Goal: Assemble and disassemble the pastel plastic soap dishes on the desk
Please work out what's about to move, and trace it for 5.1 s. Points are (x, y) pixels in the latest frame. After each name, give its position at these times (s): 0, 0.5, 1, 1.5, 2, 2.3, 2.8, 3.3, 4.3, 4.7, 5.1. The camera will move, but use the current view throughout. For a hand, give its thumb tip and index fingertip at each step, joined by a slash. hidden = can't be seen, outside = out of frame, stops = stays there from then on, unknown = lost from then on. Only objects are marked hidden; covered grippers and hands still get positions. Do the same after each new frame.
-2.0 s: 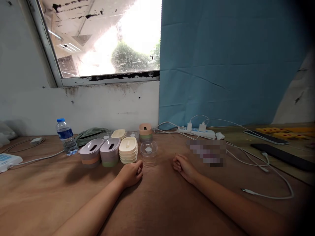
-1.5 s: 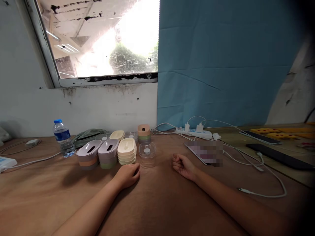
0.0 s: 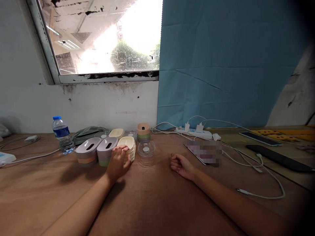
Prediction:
cream soap dish base: (126, 144) (126, 144) (144, 152) (157, 176) (153, 178) (152, 178) (151, 181) (151, 181) (151, 181) (152, 190) (154, 192)
pink slotted soap dish tray: (143, 127) (143, 127) (143, 127) (143, 127) (143, 127) (143, 127) (142, 126) (143, 144) (151, 169) (153, 175) (154, 177)
left hand: (128, 156)/(130, 150) (126, 154)/(128, 150) (136, 167)/(141, 164) (143, 182)/(148, 183) (138, 181)/(142, 180) (140, 172)/(142, 170) (140, 166)/(141, 168) (131, 163)/(135, 157) (141, 181)/(140, 162) (143, 189)/(144, 168) (142, 195)/(145, 171)
right hand: (172, 158)/(178, 159) (172, 158)/(178, 159) (172, 157)/(179, 159) (174, 155)/(180, 158) (165, 156)/(169, 158) (148, 135)/(146, 131) (145, 130)/(143, 129) (159, 148)/(155, 146) (167, 176)/(161, 162) (167, 194)/(159, 171) (168, 194)/(160, 176)

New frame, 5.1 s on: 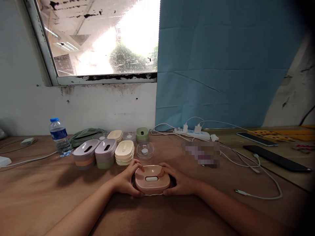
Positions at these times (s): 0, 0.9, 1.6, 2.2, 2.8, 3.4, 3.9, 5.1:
clear lid with sticker: (145, 150) (149, 139) (154, 143) (152, 168) (152, 174) (153, 175) (154, 176) (155, 177)
left hand: (141, 198)/(144, 173) (141, 199)/(145, 172) (141, 198)/(145, 170) (142, 197)/(139, 158) (141, 197)/(142, 165) (140, 198)/(142, 168) (141, 197)/(144, 168) (142, 197)/(147, 166)
right hand: (167, 196)/(159, 177) (160, 140)/(157, 142) (171, 141)/(172, 145) (164, 164)/(168, 165) (164, 175)/(173, 182) (166, 193)/(156, 169) (167, 196)/(159, 172) (170, 203)/(159, 173)

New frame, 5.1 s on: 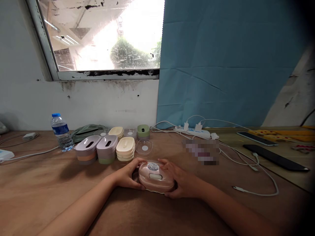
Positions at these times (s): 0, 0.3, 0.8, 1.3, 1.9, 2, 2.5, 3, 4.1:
pink slotted soap dish tray: (156, 178) (156, 177) (157, 177) (157, 178) (156, 178) (156, 178) (160, 177) (169, 146) (172, 136)
clear lid with sticker: (156, 173) (156, 172) (156, 173) (156, 173) (156, 173) (156, 173) (159, 172) (170, 142) (172, 133)
left hand: (142, 191)/(148, 163) (142, 191)/(147, 163) (143, 191)/(148, 162) (143, 191)/(148, 162) (143, 191)/(148, 162) (143, 191)/(148, 162) (143, 191)/(148, 161) (143, 187)/(145, 163) (143, 177)/(147, 168)
right hand: (170, 198)/(160, 169) (169, 198)/(160, 169) (168, 197)/(161, 171) (168, 198)/(164, 173) (167, 197)/(160, 170) (166, 197)/(160, 169) (173, 194)/(166, 168) (170, 151)/(173, 145) (154, 137)/(150, 130)

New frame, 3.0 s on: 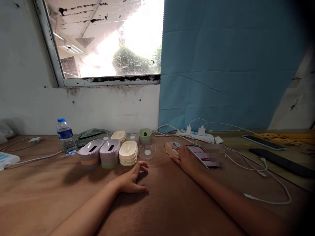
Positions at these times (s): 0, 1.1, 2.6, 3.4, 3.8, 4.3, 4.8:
pink slotted soap dish tray: (172, 150) (174, 140) stops
clear lid with sticker: (173, 146) (175, 137) stops
cream soap dish base: (128, 149) (128, 149) (131, 148) (159, 179) (157, 187) (160, 191) (160, 192)
green slotted soap dish tray: (145, 134) (145, 134) (175, 156) (179, 158) (165, 171) (158, 176) (159, 177)
left hand: (147, 193)/(148, 167) (147, 182)/(150, 172) (134, 159)/(134, 154) (148, 194)/(152, 177) (147, 196)/(148, 162) (146, 197)/(147, 163) (147, 195)/(149, 165)
right hand: (173, 155)/(176, 149) (156, 141)/(153, 134) (184, 167)/(181, 163) (181, 167)/(188, 164) (181, 185)/(178, 171) (174, 192)/(169, 175) (173, 195)/(166, 171)

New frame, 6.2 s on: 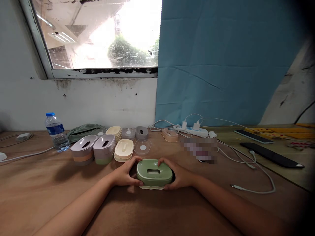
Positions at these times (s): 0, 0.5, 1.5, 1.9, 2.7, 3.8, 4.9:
clear lid with sticker: (143, 147) (143, 147) (149, 131) (150, 136) (162, 161) (155, 160) hidden
right hand: (167, 190)/(159, 167) (163, 160)/(158, 154) (163, 123)/(159, 125) (163, 127)/(159, 125) (154, 150)/(153, 145) (159, 148)/(154, 145) unknown

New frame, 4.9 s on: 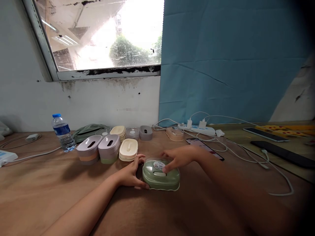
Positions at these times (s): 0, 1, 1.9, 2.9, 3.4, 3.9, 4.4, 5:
green slotted soap dish tray: (161, 176) (158, 176) (156, 178) (164, 144) (172, 124) (174, 129) stops
clear lid with sticker: hidden (158, 169) (156, 171) (165, 141) (173, 121) (174, 126) stops

